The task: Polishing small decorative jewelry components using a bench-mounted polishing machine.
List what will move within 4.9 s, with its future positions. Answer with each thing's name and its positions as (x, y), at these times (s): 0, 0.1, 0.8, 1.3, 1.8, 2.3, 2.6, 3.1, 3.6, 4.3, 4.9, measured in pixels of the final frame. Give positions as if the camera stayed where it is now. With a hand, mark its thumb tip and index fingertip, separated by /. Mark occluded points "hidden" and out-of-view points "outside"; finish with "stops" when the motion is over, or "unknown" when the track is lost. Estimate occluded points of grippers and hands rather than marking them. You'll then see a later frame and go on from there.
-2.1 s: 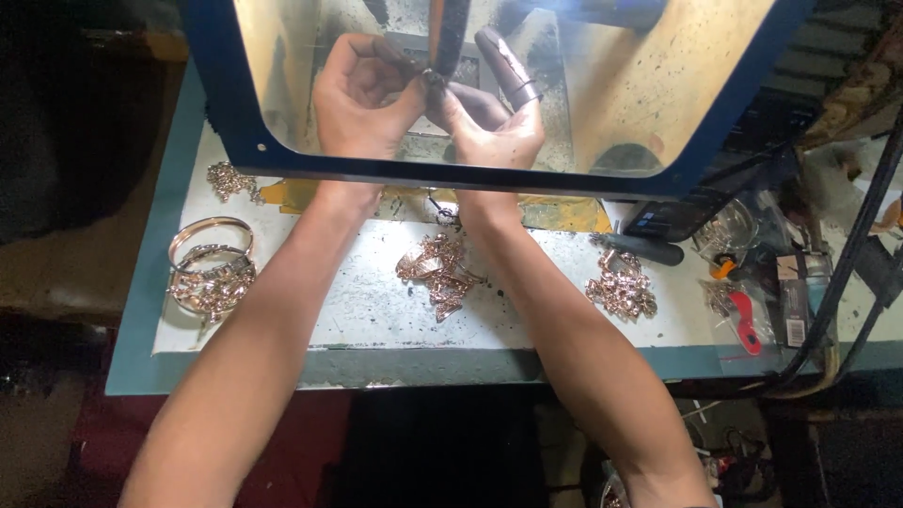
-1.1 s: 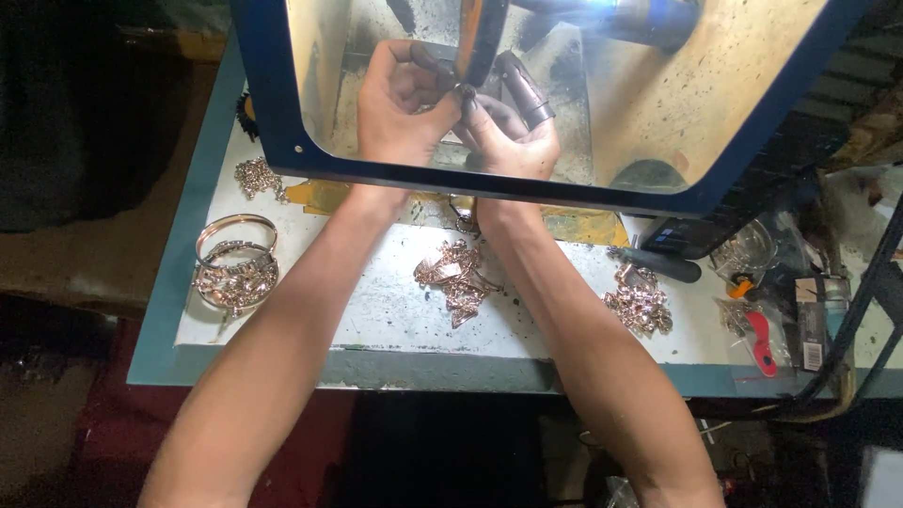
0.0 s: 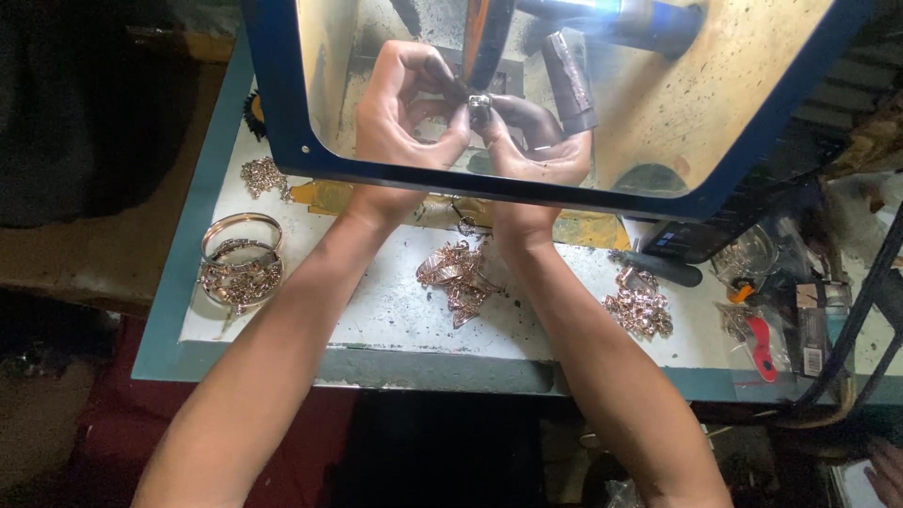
small metal ring: (478, 102) (480, 102) (471, 96) (459, 91) (471, 102) (477, 98) (472, 99) (471, 97) (461, 85) (476, 102) (471, 98)
left hand: (468, 109)/(448, 77) (470, 110)/(450, 77) (470, 91)/(427, 64) (456, 95)/(414, 64) (464, 108)/(438, 72) (473, 97)/(435, 72) (470, 99)/(436, 77) (470, 97)/(434, 78) (461, 82)/(419, 65) (467, 102)/(470, 86) (472, 98)/(468, 93)
right hand: (474, 104)/(548, 73) (476, 104)/(541, 88) (465, 108)/(504, 71) (457, 111)/(502, 75) (467, 116)/(525, 70) (475, 107)/(545, 69) (468, 106)/(527, 75) (471, 103)/(537, 65) (460, 97)/(517, 72) (473, 108)/(556, 60) (467, 117)/(537, 71)

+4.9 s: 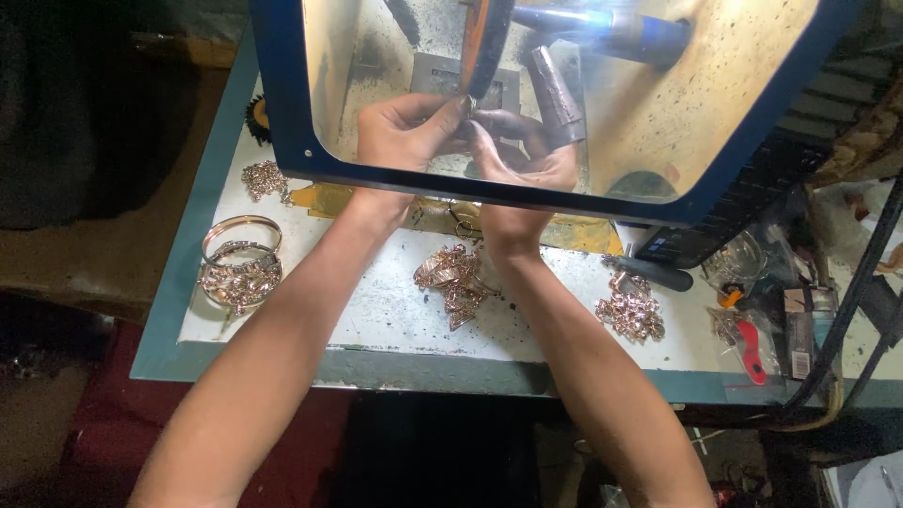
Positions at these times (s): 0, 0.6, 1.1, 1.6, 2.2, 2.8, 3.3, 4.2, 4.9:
left hand: (470, 105)/(466, 100) (470, 99)/(470, 107) (461, 102)/(454, 90) (469, 113)/(458, 72) (475, 113)/(453, 71) (474, 101)/(442, 78) (470, 97)/(437, 73) (473, 115)/(454, 85) (466, 99)/(429, 80)
right hand: (464, 123)/(533, 80) (461, 110)/(532, 69) (458, 112)/(538, 63) (475, 112)/(562, 61) (475, 111)/(534, 63) (467, 108)/(517, 71) (466, 106)/(513, 66) (474, 113)/(561, 63) (461, 109)/(511, 73)

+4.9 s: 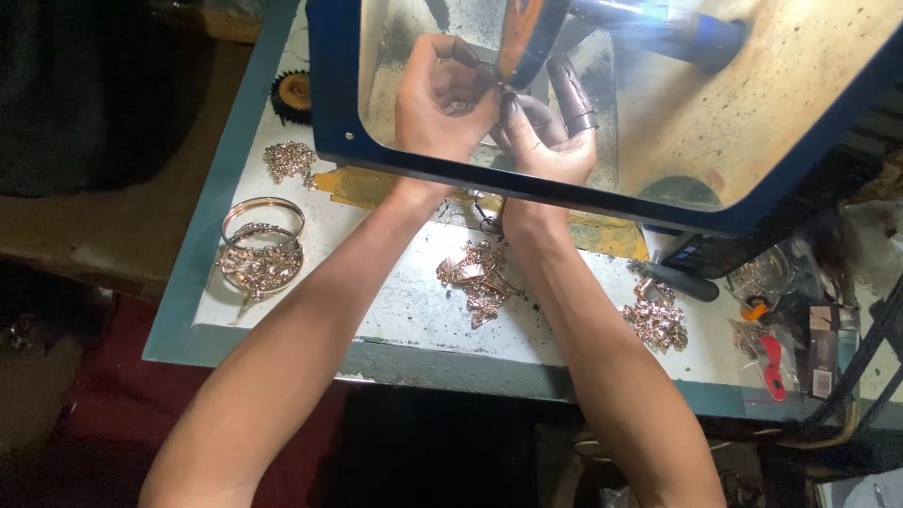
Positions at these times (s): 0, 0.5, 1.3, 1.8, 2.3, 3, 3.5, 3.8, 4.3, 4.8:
small metal ring: (505, 89) (503, 93) (511, 94) (508, 93) (520, 100) (525, 95) (520, 91) (517, 92) (509, 92) (509, 90)
left hand: (509, 88)/(474, 65) (505, 91)/(468, 60) (511, 90)/(477, 87) (507, 93)/(473, 83) (524, 110)/(507, 74) (522, 103)/(515, 85) (520, 90)/(515, 92) (514, 89)/(513, 95) (509, 85)/(508, 103) (510, 95)/(499, 85)
right hand: (505, 98)/(555, 64) (493, 109)/(580, 66) (511, 97)/(569, 84) (506, 96)/(583, 57) (520, 103)/(613, 62) (530, 105)/(599, 73) (511, 102)/(593, 59) (509, 100)/(575, 78) (505, 94)/(577, 64) (511, 100)/(584, 68)

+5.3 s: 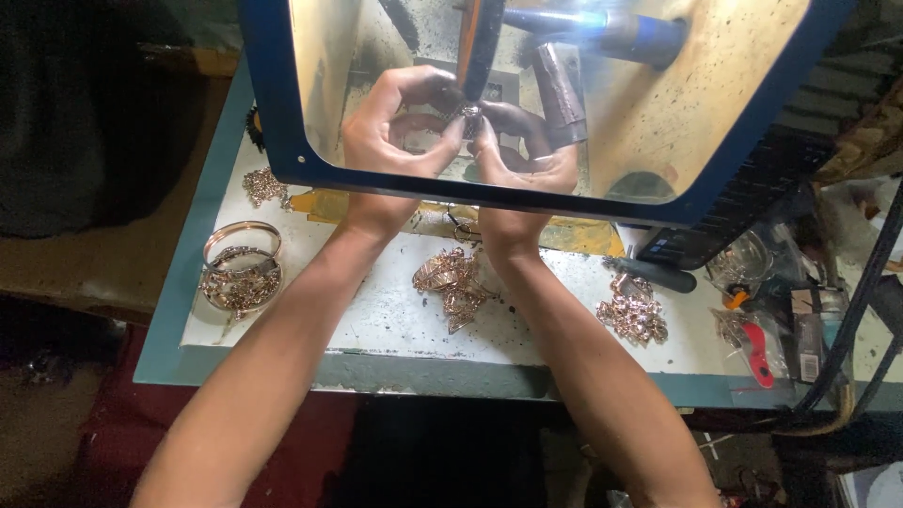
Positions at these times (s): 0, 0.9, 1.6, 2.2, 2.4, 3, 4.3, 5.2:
small metal ring: (471, 113) (458, 102) (462, 110) (453, 100) (453, 106) (463, 107) (445, 153) (449, 151)
left hand: (464, 117)/(448, 74) (458, 105)/(420, 77) (466, 109)/(424, 78) (458, 102)/(417, 81) (453, 106)/(420, 76) (466, 107)/(428, 81) (438, 165)/(447, 138) (406, 85)/(444, 68)
right hand: (473, 117)/(552, 68) (459, 108)/(508, 76) (462, 120)/(512, 84) (450, 109)/(502, 79) (452, 109)/(502, 73) (461, 112)/(509, 73) (445, 157)/(489, 94) (453, 153)/(495, 92)

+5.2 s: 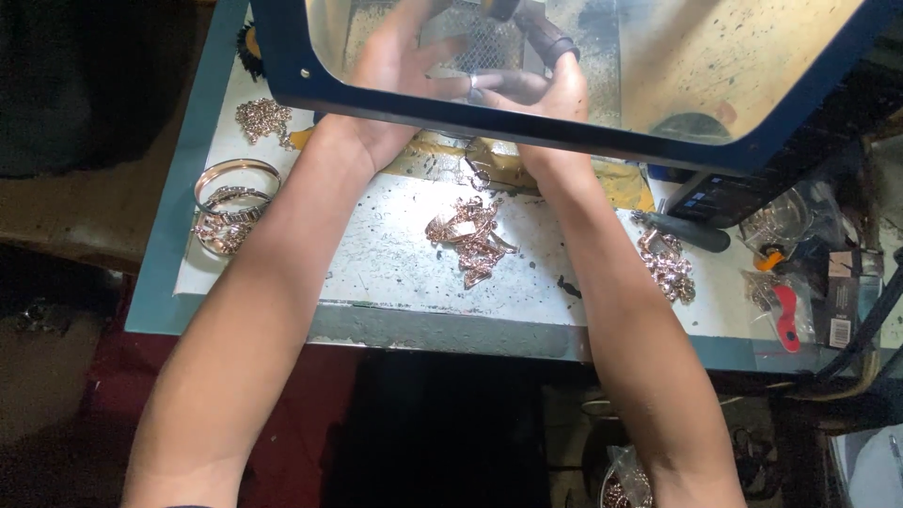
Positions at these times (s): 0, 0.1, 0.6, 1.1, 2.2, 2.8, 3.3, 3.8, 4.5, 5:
small metal ring: (473, 85) (473, 82) (477, 86) (464, 91) (428, 75) hidden hidden hidden hidden hidden
thin metal ring: hidden hidden hidden hidden hidden hidden hidden hidden (523, 236) (521, 155)
left hand: outside outside outside outside outside (411, 54)/(453, 18) (419, 48)/(450, 16) (418, 51)/(449, 30) (436, 62)/(467, 24) (508, 102)/(520, 122)
right hand: (476, 88)/(527, 15) (476, 83)/(524, 33) (474, 89)/(519, 26) (467, 95)/(516, 34) (510, 99)/(541, 98) (469, 204)/(447, 149) (457, 221)/(432, 164) (486, 202)/(465, 160) (522, 243)/(529, 168) (525, 126)/(536, 79)

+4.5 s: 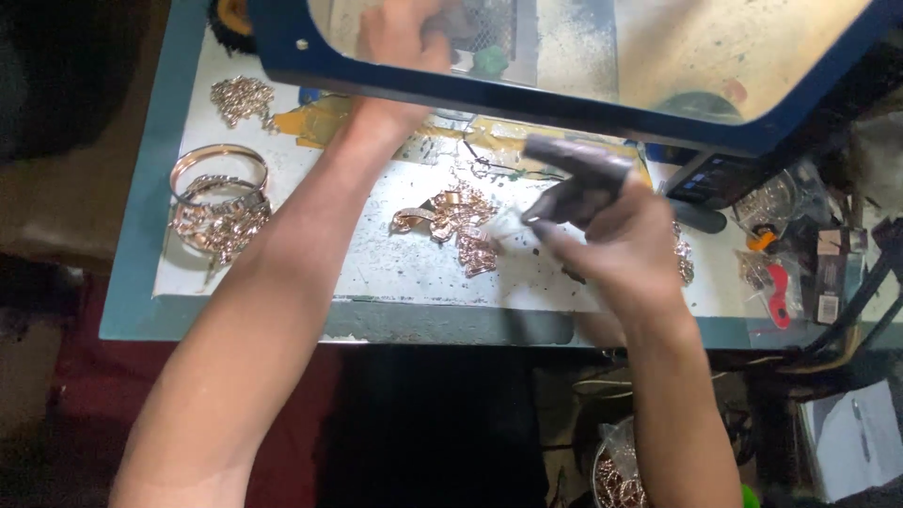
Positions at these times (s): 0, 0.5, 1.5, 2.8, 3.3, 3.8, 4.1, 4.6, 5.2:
thin metal ring: (528, 220) (523, 135) hidden hidden (475, 37) (480, 28) (475, 36) (478, 16) (489, 1)
green polishing compound lump: (490, 62) (494, 53) (503, 37) (487, 81) hidden hidden hidden hidden hidden
left hand: (426, 36)/outside (512, 77)/(522, 99) (436, 7)/(438, 4) (436, 30)/(437, 13) (464, 32)/(463, 14) (473, 25)/(481, 10) (463, 25)/(466, 24) (462, 5)/outside outside
right hand: (527, 228)/(533, 149) (528, 103)/(538, 53) (476, 56)/outside (479, 89)/(507, 53) (461, 48)/(492, 23) (480, 32)/(500, 16) (468, 32)/outside (487, 21)/(486, 30) (502, 16)/(499, 9)

